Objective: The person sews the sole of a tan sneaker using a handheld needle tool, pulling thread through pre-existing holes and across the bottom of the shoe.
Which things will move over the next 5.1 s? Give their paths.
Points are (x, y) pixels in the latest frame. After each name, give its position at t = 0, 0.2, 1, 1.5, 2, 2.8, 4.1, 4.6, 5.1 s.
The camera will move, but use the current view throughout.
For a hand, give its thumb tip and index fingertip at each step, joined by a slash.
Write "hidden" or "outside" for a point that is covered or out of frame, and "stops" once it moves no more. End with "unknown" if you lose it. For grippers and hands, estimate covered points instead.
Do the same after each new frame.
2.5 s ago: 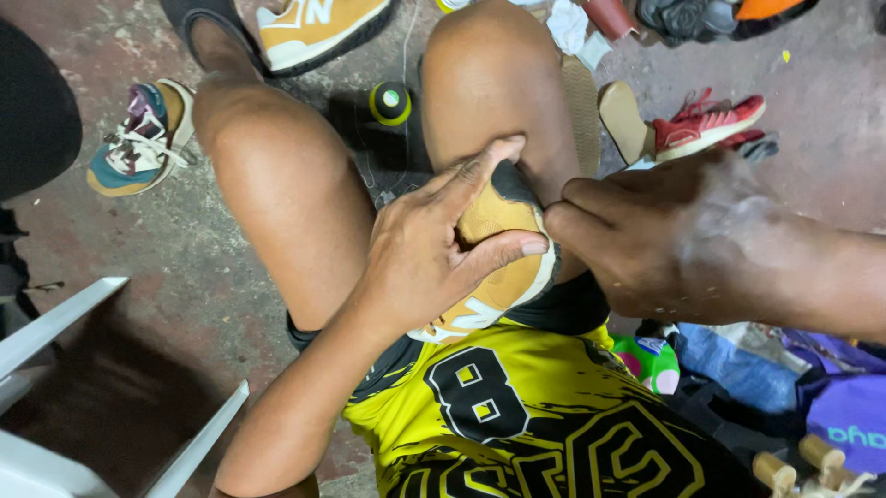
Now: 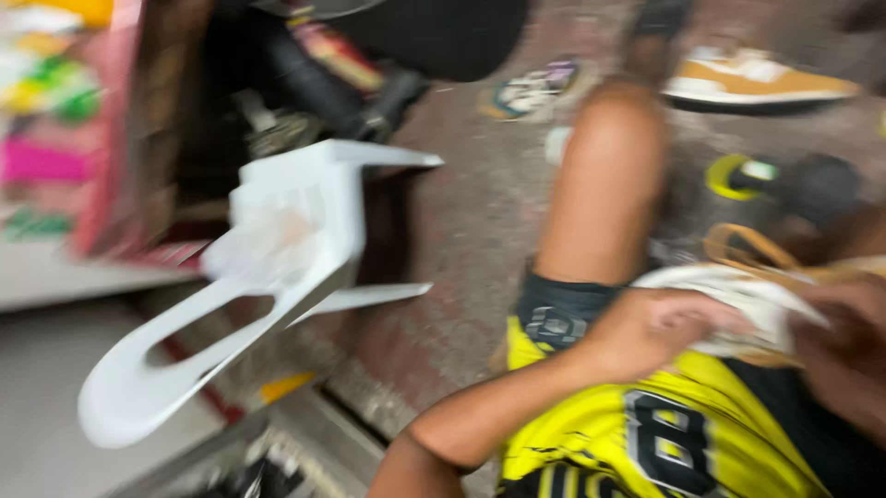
tan sneaker with black sole: (768, 297) (796, 295) (687, 298) (688, 294) (687, 294) (668, 269) (682, 267) (861, 276) (868, 266)
black sewing thread: hidden hidden hidden (530, 272) (535, 270) (818, 326) (837, 320) outside outside
left hand: (712, 320)/(734, 324) (687, 321)/(691, 326) (677, 310)/(691, 278) (666, 293)/(684, 268) (663, 293)/(686, 270) (631, 250)/(649, 244) (630, 270)/(654, 262) outside outside

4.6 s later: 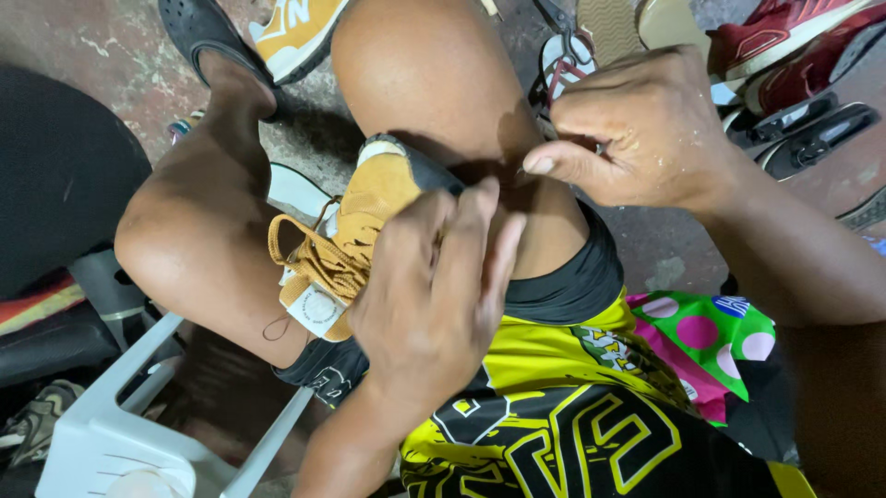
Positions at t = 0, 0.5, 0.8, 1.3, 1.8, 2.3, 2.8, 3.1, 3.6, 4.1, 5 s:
tan sneaker with black sole: (363, 238) (362, 224) (360, 221) (368, 224) (367, 225) (389, 239) (377, 243) (373, 237) (407, 227) (421, 203) (416, 212)
brass-handled stitching awl: (588, 145) (587, 140) (531, 204) (548, 187) (564, 174) (638, 192) (661, 40) (567, 209) (562, 187) (550, 176) (533, 158)
black sewing thread: (512, 180) (520, 160) (497, 208) (477, 194) (527, 194) (561, 215) (527, 212) (527, 219) (532, 184) (307, 313) (327, 316)
left hand: (506, 227)/(477, 199) (507, 184)/(494, 155) (481, 183)/(475, 161) (458, 198)/(460, 180) (486, 207)/(487, 159) (543, 240)/(559, 132) (540, 240)/(517, 130) (530, 230)/(503, 127) (343, 327)/(267, 272) (240, 373)/(279, 378) (263, 348)/(260, 359)
right hand: (524, 165)/(616, 138) (531, 155)/(614, 130) (521, 232)/(548, 204) (491, 207)/(479, 167) (562, 201)/(550, 209) (585, 223)/(586, 218) (668, 28)/(678, 9) (581, 188)/(567, 159) (512, 255)/(505, 134) (492, 196)/(489, 105) (488, 197)/(496, 124)

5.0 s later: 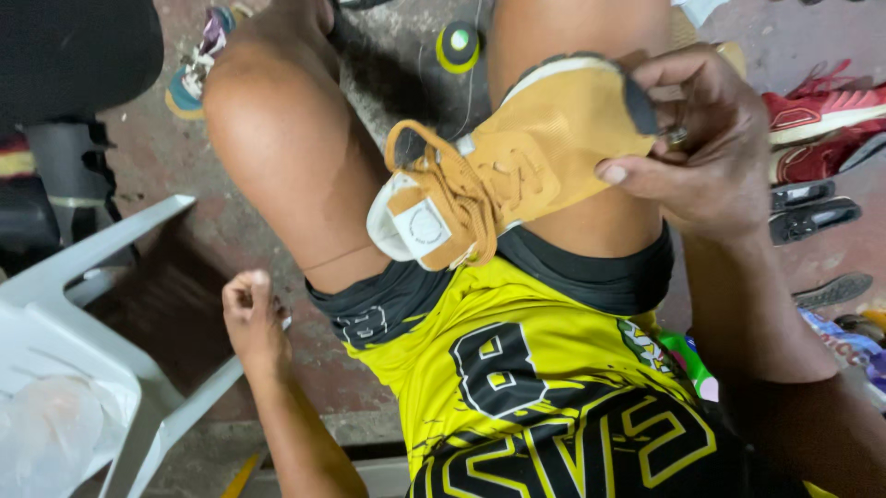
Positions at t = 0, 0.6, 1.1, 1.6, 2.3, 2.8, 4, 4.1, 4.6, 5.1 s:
tan sneaker with black sole: (519, 163) (519, 163) (443, 185) (452, 184) (487, 192) (544, 163) (476, 215) (484, 211) (506, 223) (516, 229)
brass-handled stitching awl: (676, 140) (685, 152) (711, 173) (807, 127) (683, 144) (802, 51) (514, 234) (524, 230) (546, 238) (557, 247)
black sewing thread: (332, 259) (334, 247) (603, 180) (634, 171) (317, 265) (349, 158) (336, 177) (340, 179) (353, 171) (355, 169)
left hand: (255, 273)/(248, 283) (431, 229)/(425, 224) (401, 216)/(394, 200) (409, 228)/(413, 209) (397, 257)/(392, 267) (625, 202)/(553, 48) (511, 302)/(493, 131) (524, 295)/(497, 129) (518, 260)/(508, 120) (540, 270)/(536, 147)
right hand: (610, 167)/(645, 96) (592, 191)/(642, 92) (614, 229)/(667, 81) (744, 142)/(730, 164) (605, 138)/(627, 154) (763, 84)/(707, 134) (566, 251)/(527, 218) (573, 250)/(535, 213) (609, 256)/(555, 232) (602, 268)/(564, 240)

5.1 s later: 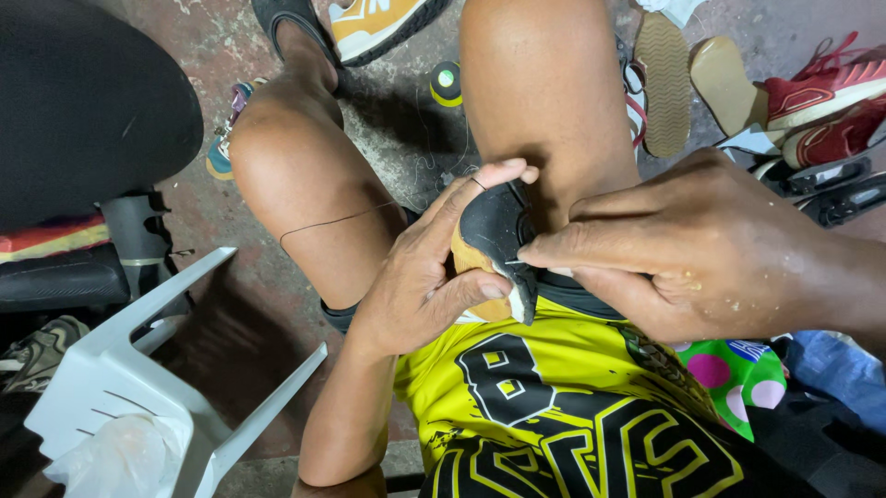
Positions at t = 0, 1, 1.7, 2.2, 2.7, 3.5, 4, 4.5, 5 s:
tan sneaker with black sole: (491, 252) (551, 242) (554, 248) (566, 231) (557, 218) (558, 207) (529, 201) (469, 240) (466, 246)
brass-handled stitching awl: (529, 264) (611, 234) (663, 225) (685, 190) (750, 144) (750, 144) (750, 144) (750, 144) (600, 190)
black sewing thread: (339, 219) (361, 198) (297, 303) hidden hidden hidden hidden hidden (593, 247)
left hand: (516, 288)/(502, 175) (597, 252)/(581, 153) (248, 331)/(274, 351) (415, 329)/(407, 301) (464, 298)/(455, 298) (432, 303)/(447, 305) (474, 276)/(464, 276) (461, 272)/(462, 242) (461, 259)/(464, 237)
right hand: (581, 278)/(538, 256) (686, 295)/(621, 228) (687, 231)/(675, 215) (714, 177)/(692, 165) (516, 364)/(522, 297) (474, 290)/(476, 260) (481, 284)/(497, 270) (564, 303)/(550, 274) (638, 218)/(614, 198)

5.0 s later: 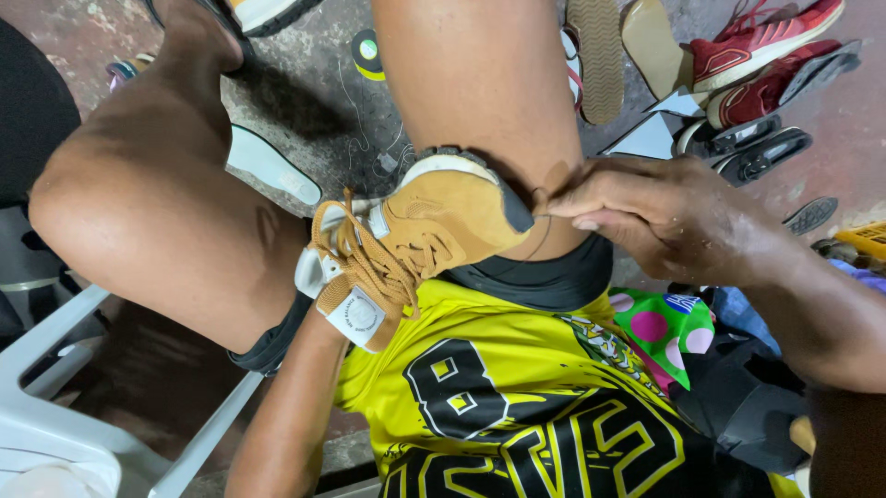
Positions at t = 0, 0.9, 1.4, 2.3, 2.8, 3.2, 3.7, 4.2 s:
tan sneaker with black sole: (413, 246) (407, 240) (400, 231) (388, 231) (420, 233) (408, 226) (399, 225) (391, 228)
brass-handled stitching awl: (543, 210) (522, 207) (541, 194) (575, 171) (629, 170) (655, 175) (597, 211) (663, 190)
black sewing thread: (540, 238) (544, 241) (543, 243) (537, 236) (541, 217) (570, 219) (552, 194) (554, 198)
left hand: (409, 261)/(410, 236) (395, 278)/(399, 262) (384, 253)/(389, 237) (357, 275)/(367, 262) (420, 307)/(407, 302) (563, 211)/(564, 186) (543, 213)/(545, 193) (547, 212)/(541, 197)
right hand: (582, 228)/(558, 209) (571, 224)/(542, 207) (545, 206)/(531, 191) (544, 205)/(624, 147) (579, 199)/(656, 165) (576, 209)/(648, 170) (562, 230)/(572, 211) (550, 207)/(562, 174)

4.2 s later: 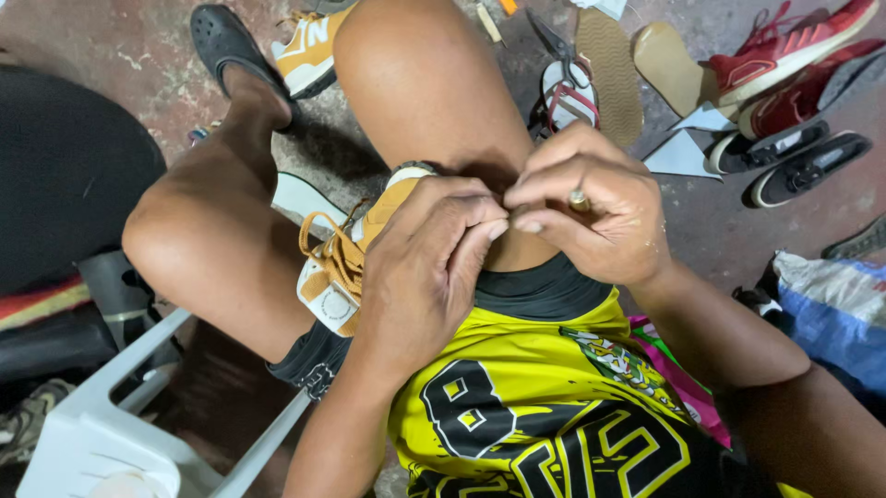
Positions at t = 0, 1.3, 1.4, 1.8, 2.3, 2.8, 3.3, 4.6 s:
brass-handled stitching awl: (580, 199) (562, 160) (563, 160) (562, 158) (555, 172) (549, 182) (546, 168) (550, 188)
black sewing thread: (508, 213) (509, 196) (513, 194) (511, 190) (497, 194) (505, 199) (503, 192) (517, 192)
left hand: (496, 225)/(487, 213) (497, 205)/(487, 190) (495, 204)/(485, 189) (488, 202)/(482, 189) (487, 197)/(478, 186) (487, 197)/(478, 186) (476, 195)/(469, 190) (499, 210)/(504, 188)
right hand: (515, 221)/(519, 191) (535, 179)/(540, 189) (539, 173)/(543, 192) (543, 173)/(543, 188) (502, 198)/(510, 188) (497, 213)/(501, 182) (520, 186)/(519, 185) (520, 206)/(504, 182)

